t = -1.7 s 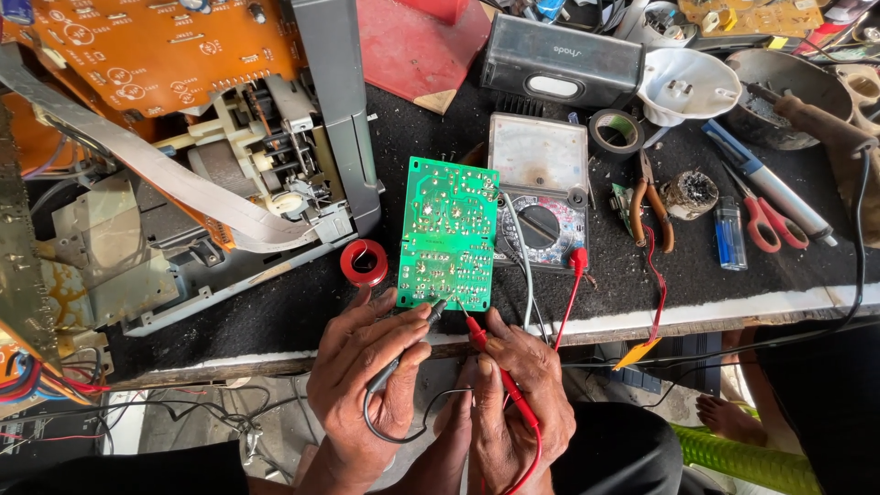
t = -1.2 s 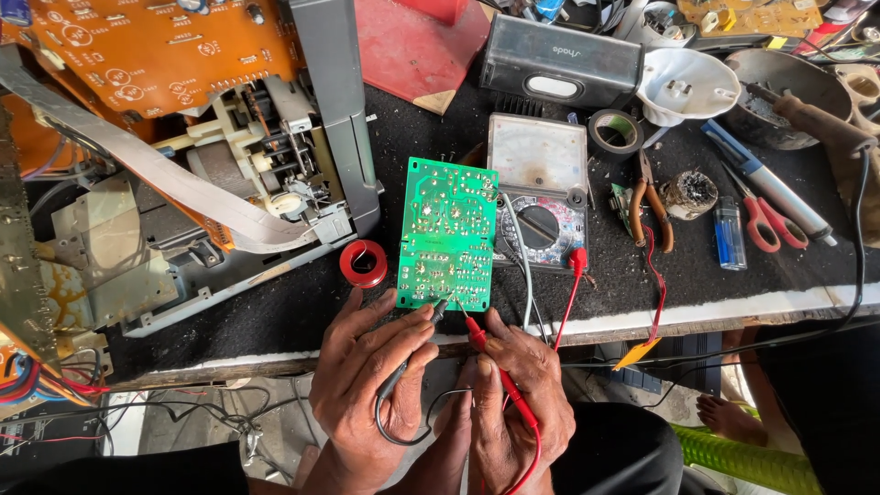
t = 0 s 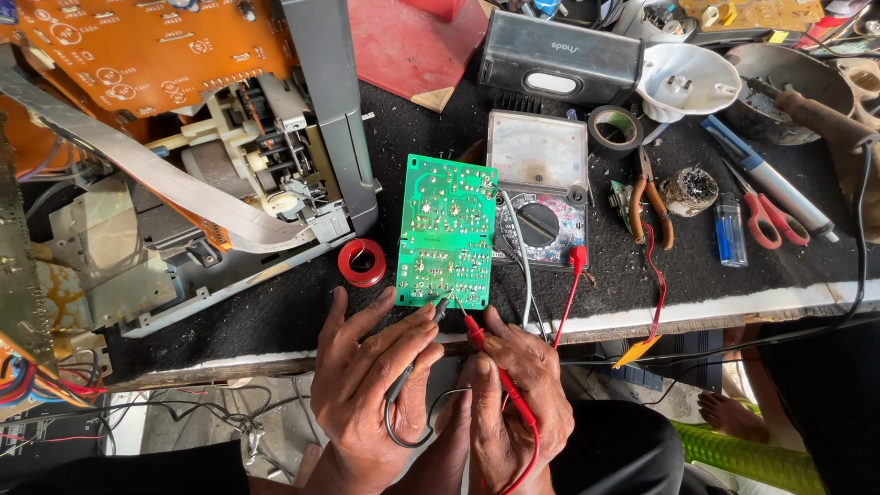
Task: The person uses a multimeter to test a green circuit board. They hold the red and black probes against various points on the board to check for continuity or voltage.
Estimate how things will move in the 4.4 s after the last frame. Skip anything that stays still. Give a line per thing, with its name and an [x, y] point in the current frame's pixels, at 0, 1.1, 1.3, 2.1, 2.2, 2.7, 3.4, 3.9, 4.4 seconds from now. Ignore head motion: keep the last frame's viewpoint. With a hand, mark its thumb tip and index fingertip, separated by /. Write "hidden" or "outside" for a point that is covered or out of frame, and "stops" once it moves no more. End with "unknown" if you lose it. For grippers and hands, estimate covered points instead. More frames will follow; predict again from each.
right hand: [483, 360]/[480, 343] [485, 360]/[480, 339] [483, 359]/[482, 339] [483, 360]/[481, 341] [483, 359]/[480, 342] [484, 359]/[479, 341] [483, 360]/[481, 340] [487, 362]/[485, 343] [500, 362]/[499, 351]

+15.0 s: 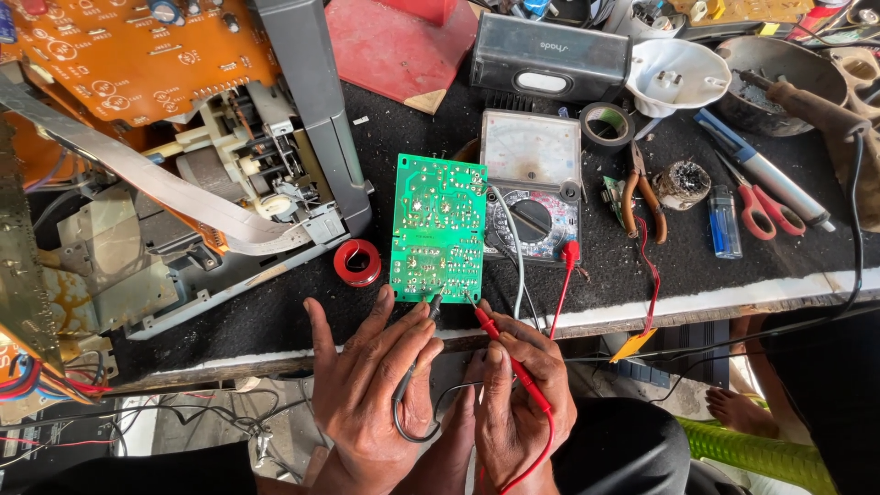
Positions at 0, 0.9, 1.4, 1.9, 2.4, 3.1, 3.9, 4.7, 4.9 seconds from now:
red multimeter probe: [512, 360] [509, 362] [510, 361] [507, 361] [507, 360] [506, 361] [503, 361] [479, 336] [467, 351]
black multimeter probe: [418, 351] [356, 350] [359, 352] [360, 352] [365, 353] [367, 355] [368, 344] stops
left hand: [435, 347]/[432, 326] [365, 347]/[376, 326] [373, 351]/[375, 326] [374, 352]/[376, 327] [384, 353]/[380, 328] stops
right hand: [498, 349]/[497, 341] [494, 351]/[502, 349] [497, 349]/[504, 348] [494, 352]/[503, 349] [493, 351]/[501, 348] [493, 351]/[499, 347] [491, 348]/[494, 346] [470, 343]/[469, 319] [458, 355]/[459, 336]

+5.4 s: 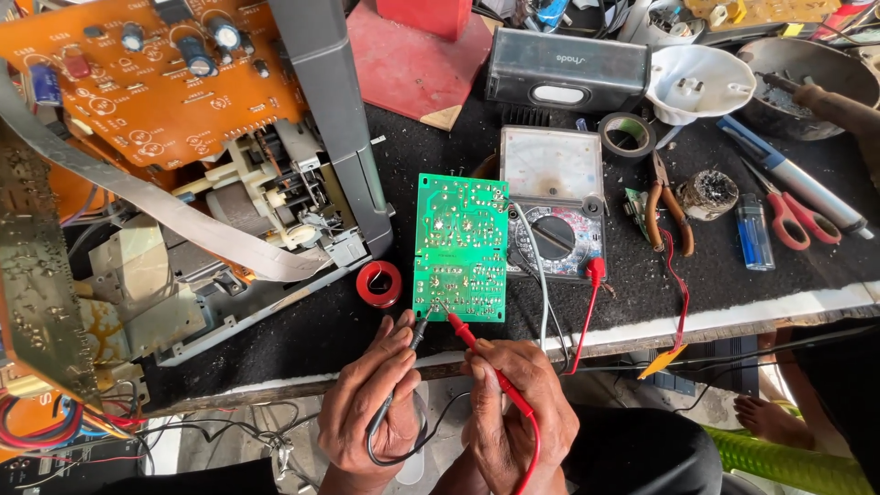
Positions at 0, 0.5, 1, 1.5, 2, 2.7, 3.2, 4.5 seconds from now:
red multimeter probe: [491, 364] [490, 363] [489, 362] [488, 364] [487, 362] [484, 361] [482, 361] [469, 362]
left hand: [408, 378]/[410, 350] [411, 379]/[410, 350] [410, 378]/[411, 350] [409, 378]/[411, 350] [413, 378]/[409, 351] [426, 372]/[409, 355] [420, 374]/[406, 355] [409, 371]/[405, 348]
right hand: [481, 366]/[480, 352] [482, 364]/[478, 357] [478, 365]/[475, 356] [478, 365]/[473, 361] [478, 361]/[475, 352] [478, 356]/[476, 345] [477, 356]/[474, 348] [458, 357]/[458, 350]

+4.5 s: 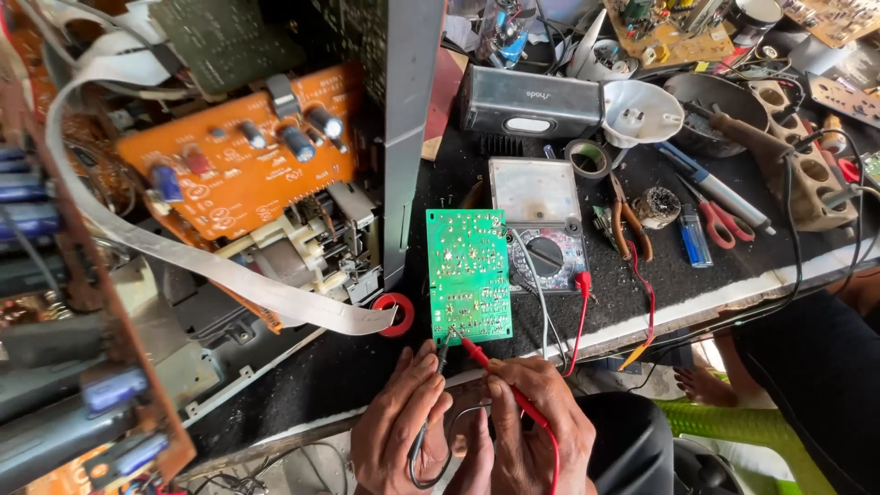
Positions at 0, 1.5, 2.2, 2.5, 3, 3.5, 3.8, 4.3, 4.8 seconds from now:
red multimeter probe: [505, 384] [521, 420] [514, 431] [512, 423] stops
black multimeter probe: [430, 395] [411, 387] [398, 391] [398, 389] [409, 388] stops
left hand: [449, 400]/[440, 378] [423, 378]/[428, 360] [408, 386]/[414, 365] [405, 388]/[414, 366] [421, 387]/[424, 366] [423, 376]/[429, 359] stops
right hand: [495, 381]/[491, 373] [509, 429]/[506, 402] [498, 441]/[495, 414] [491, 427]/[492, 403] [494, 425]/[495, 395] stops

